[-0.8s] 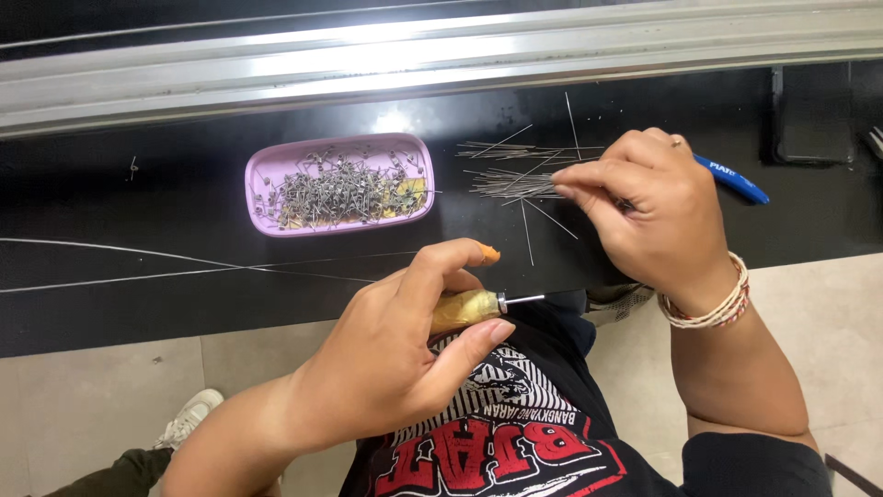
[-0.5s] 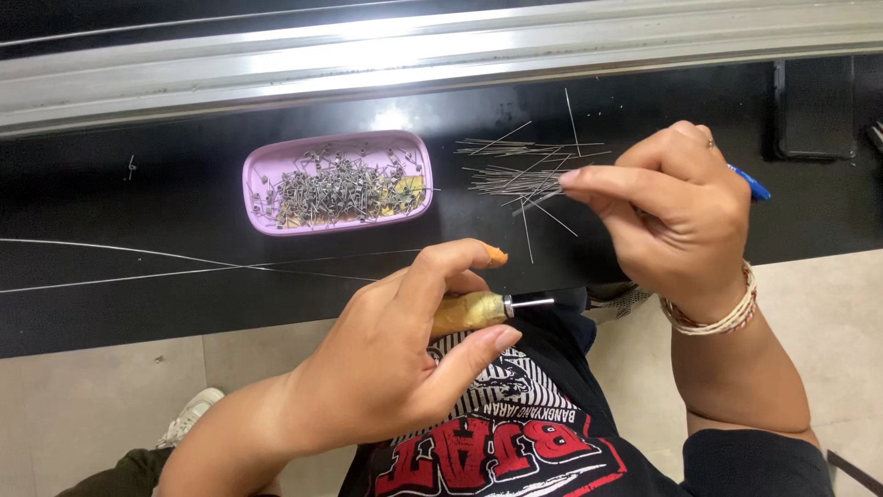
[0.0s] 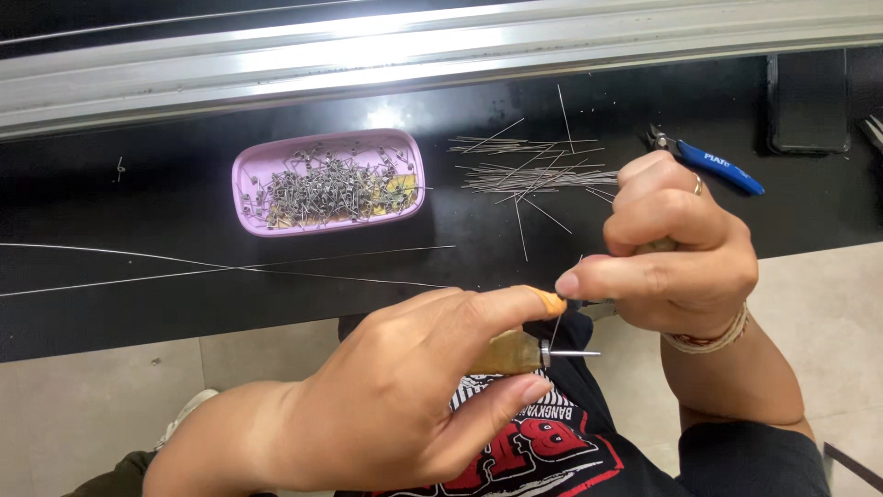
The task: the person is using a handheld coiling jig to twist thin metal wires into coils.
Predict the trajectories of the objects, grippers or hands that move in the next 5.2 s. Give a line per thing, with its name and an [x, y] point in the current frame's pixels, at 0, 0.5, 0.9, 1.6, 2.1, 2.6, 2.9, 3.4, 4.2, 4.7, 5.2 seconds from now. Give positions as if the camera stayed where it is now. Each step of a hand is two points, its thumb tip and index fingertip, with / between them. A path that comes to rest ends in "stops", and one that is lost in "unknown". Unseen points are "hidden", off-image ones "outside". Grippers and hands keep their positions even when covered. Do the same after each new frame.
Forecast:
wooden-handled coiling mandrel with steel pin: [513, 353] [531, 354] [506, 336] [486, 327] [481, 307] [475, 303] [477, 301] [431, 281] [335, 273] [382, 298] [395, 307]
wooden winding tool with metal collar: [660, 246] [634, 291] [607, 334] [574, 324] [564, 307] [563, 300] [558, 296] [641, 220] hidden hidden hidden
single short metal wire: [564, 306] [547, 306] [514, 296] [518, 295] [516, 288] [527, 296] [516, 290] hidden hidden hidden hidden
left hand: [546, 384]/[548, 309] [541, 370]/[542, 334] [516, 360]/[513, 311] [515, 331]/[516, 310] [504, 310]/[501, 302] [510, 291]/[510, 286] [494, 303]/[493, 282] [463, 285]/[460, 274] [359, 271]/[327, 222] [396, 300]/[384, 259] [411, 307]/[401, 264]
right hand: [599, 256]/[563, 283] [587, 286]/[593, 288] [596, 340]/[585, 298] [604, 343]/[565, 314] [595, 325]/[547, 302] [609, 313]/[541, 284] [580, 319]/[543, 284] [628, 224]/[623, 189] [557, 201]/[581, 126] [521, 238]/[564, 153] [541, 179]/[541, 176]

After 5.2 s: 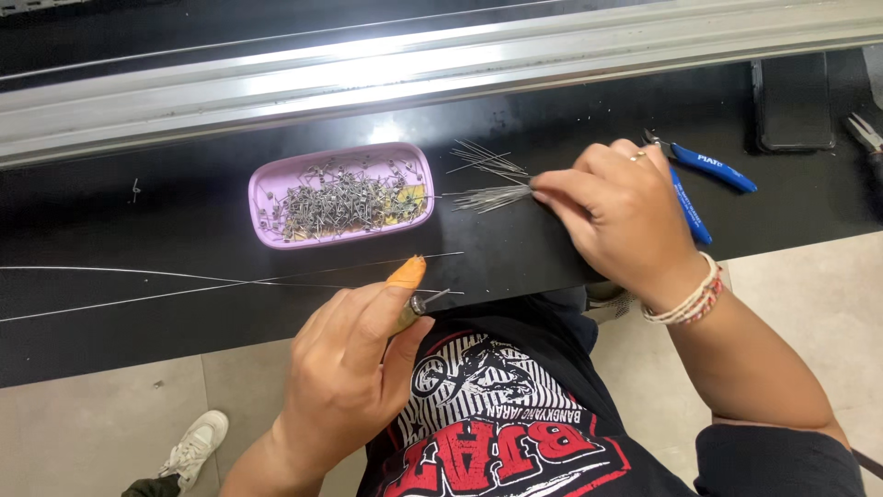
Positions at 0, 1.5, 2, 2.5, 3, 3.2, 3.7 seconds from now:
wooden-handled coiling mandrel with steel pin: [406, 313] [416, 328] [418, 327] [410, 322] [388, 313] [356, 299] [339, 297]
bunch of short straight wires: [517, 189] [519, 177] [515, 179] [509, 181] [502, 182] [503, 184] [493, 188]
left hand: [421, 314]/[410, 272] [433, 334]/[420, 293] [435, 338]/[420, 299] [429, 332]/[413, 289] [409, 319]/[386, 286] [386, 300]/[358, 271] [368, 297]/[333, 273]
right hand: [539, 187]/[538, 184] [532, 226]/[530, 179] [594, 197]/[589, 151] [587, 187]/[568, 147] [578, 210]/[566, 162] [605, 212]/[593, 167] [515, 199]/[511, 162]

